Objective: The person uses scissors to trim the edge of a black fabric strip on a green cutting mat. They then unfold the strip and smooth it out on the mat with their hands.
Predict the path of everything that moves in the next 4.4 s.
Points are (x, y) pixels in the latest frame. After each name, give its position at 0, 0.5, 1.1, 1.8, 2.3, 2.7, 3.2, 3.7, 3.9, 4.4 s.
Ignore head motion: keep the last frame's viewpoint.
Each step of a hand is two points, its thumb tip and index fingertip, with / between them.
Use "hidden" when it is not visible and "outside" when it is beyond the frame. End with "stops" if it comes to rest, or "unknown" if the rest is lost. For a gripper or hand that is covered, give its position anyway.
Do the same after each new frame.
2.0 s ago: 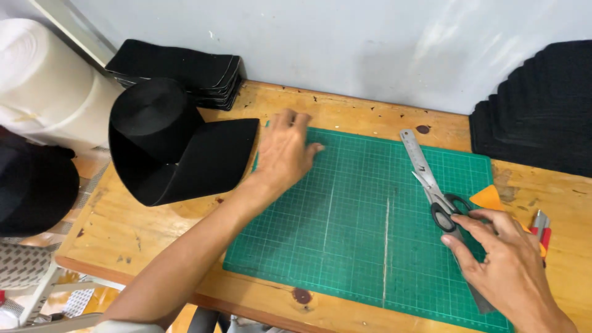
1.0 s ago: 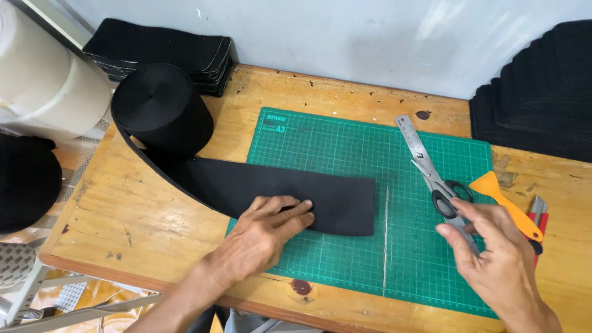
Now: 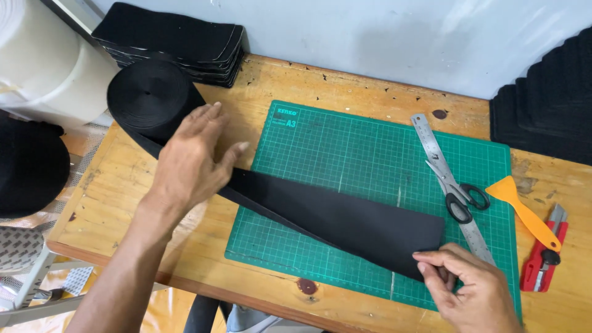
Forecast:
roll of black fabric strip: (264, 197) (275, 208) (274, 206) (274, 204) (288, 207) (308, 204) (311, 200) (320, 203) (321, 202) (333, 192)
steel ruler: (455, 197) (455, 197) (455, 197) (455, 197) (455, 197) (455, 197) (456, 180) (447, 181) stops
red utility knife: (546, 250) (546, 250) (546, 250) (546, 250) (546, 250) (546, 250) (562, 233) (569, 235) stops
left hand: (240, 142)/(227, 114) (236, 220)/(244, 194) (245, 192)/(237, 158) (342, 256)/(357, 225) (365, 258)/(367, 224) (386, 247)/(407, 211) (388, 248)/(411, 212) (407, 251)/(435, 226) (410, 259)/(435, 234) (363, 216)/(387, 202)
right hand: (422, 262)/(415, 258) (447, 262)/(439, 257) (445, 262)/(439, 255) (451, 263)/(458, 243) (462, 242)/(457, 221) (467, 222)/(466, 217) (507, 231)/(495, 225) (486, 225)/(488, 212) (474, 246)/(490, 231) (503, 221)/(493, 214)

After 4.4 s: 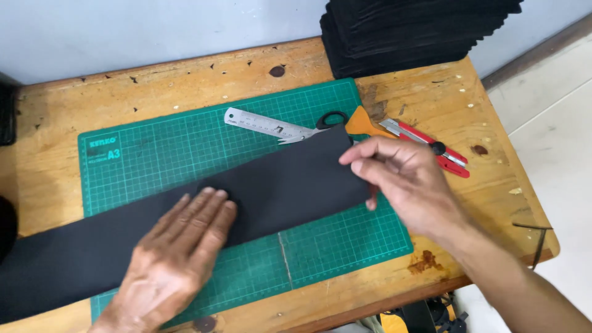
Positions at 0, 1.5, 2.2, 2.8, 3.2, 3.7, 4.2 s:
roll of black fabric strip: (162, 227) (194, 229) (203, 230) (211, 228) (219, 221) (215, 227) (213, 227)
left hand: (209, 234)/(228, 207) (343, 226)/(350, 182) (353, 229)/(359, 174) stops
right hand: (352, 168)/(343, 165) (373, 173)/(365, 168) (370, 211)/(361, 179) (371, 211)/(362, 176) (369, 217)/(365, 181) (374, 210)/(365, 181) (373, 210)/(364, 181)

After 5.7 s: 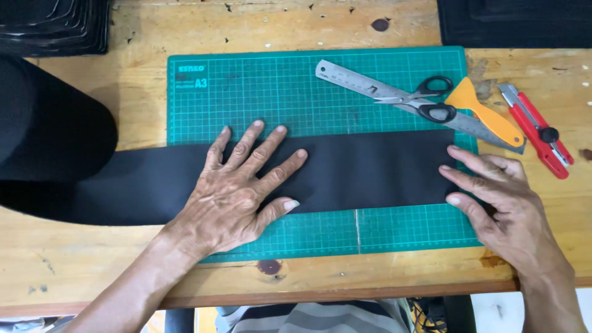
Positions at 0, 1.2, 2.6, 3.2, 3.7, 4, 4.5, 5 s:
roll of black fabric strip: (217, 180) (236, 182) (219, 180) (255, 174) (286, 168) (297, 167) (306, 162) (305, 163)
left hand: (293, 206)/(303, 155) (292, 201)/(305, 154) (288, 202)/(305, 158) (391, 184)/(365, 166) (435, 193)/(438, 160) (436, 193)/(434, 164) (442, 202)/(442, 162) (441, 204)/(442, 163)
right hand: (451, 198)/(442, 172) (453, 195)/(443, 171) (455, 193)/(444, 170) (458, 192)/(446, 168) (461, 194)/(454, 165) (486, 175)/(473, 145) (462, 183)/(460, 144) (460, 192)/(463, 161)

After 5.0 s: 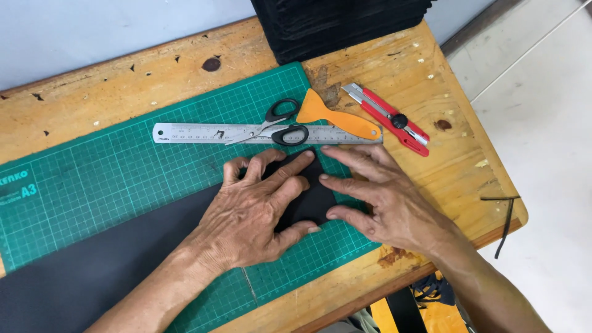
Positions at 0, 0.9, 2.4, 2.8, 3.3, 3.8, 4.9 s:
roll of black fabric strip: (143, 252) (127, 259) (79, 289) (78, 289) (79, 290) (89, 286) (91, 290)
left hand: (314, 230)/(304, 187) (312, 226)/(299, 194) (128, 310)/(145, 254) (126, 313)/(142, 256) (133, 308)/(137, 260) (141, 303)/(141, 259) (140, 302)/(141, 256)
right hand: (327, 211)/(319, 180) (319, 216)/(325, 186) (328, 216)/(312, 179) (331, 216)/(312, 181) (327, 217)/(307, 184) stops

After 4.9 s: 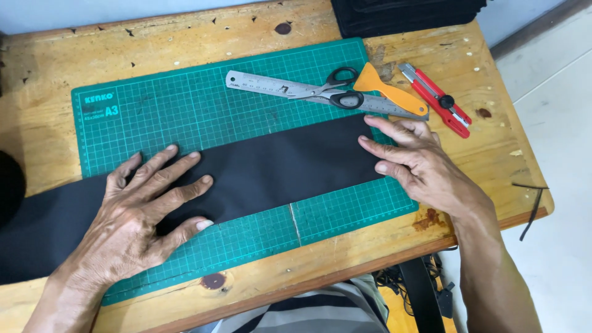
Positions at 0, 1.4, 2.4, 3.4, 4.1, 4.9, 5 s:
right hand: (378, 167)/(359, 145) (375, 175)/(362, 148) (381, 176)/(366, 145) (381, 177)/(366, 147) (379, 159)/(366, 141) (379, 112)/(382, 97) (380, 115)/(381, 98)

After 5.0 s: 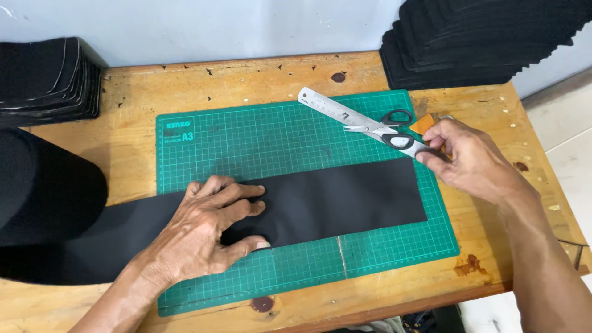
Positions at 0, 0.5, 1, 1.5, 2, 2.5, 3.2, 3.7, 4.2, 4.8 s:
roll of black fabric strip: (205, 224) (205, 224) (214, 218) (211, 225) (212, 225) (217, 219) (231, 216) (232, 217) (229, 215) (237, 215)
left hand: (265, 245)/(261, 213) (264, 245)/(265, 213) (261, 243)/(265, 206) (254, 245)/(262, 206) (256, 246)/(262, 207) (321, 223)/(306, 200) (415, 211)/(419, 178) (413, 212)/(416, 179) (383, 213)/(390, 185) (377, 214)/(395, 188)
right hand: (423, 160)/(423, 145) (425, 150)/(421, 148) (416, 216)/(402, 182) (420, 214)/(405, 183) (423, 211)/(407, 185) (423, 212)/(408, 184) (425, 212)/(413, 183) (422, 215)/(413, 183) (421, 218)/(410, 184) (427, 211)/(411, 183)

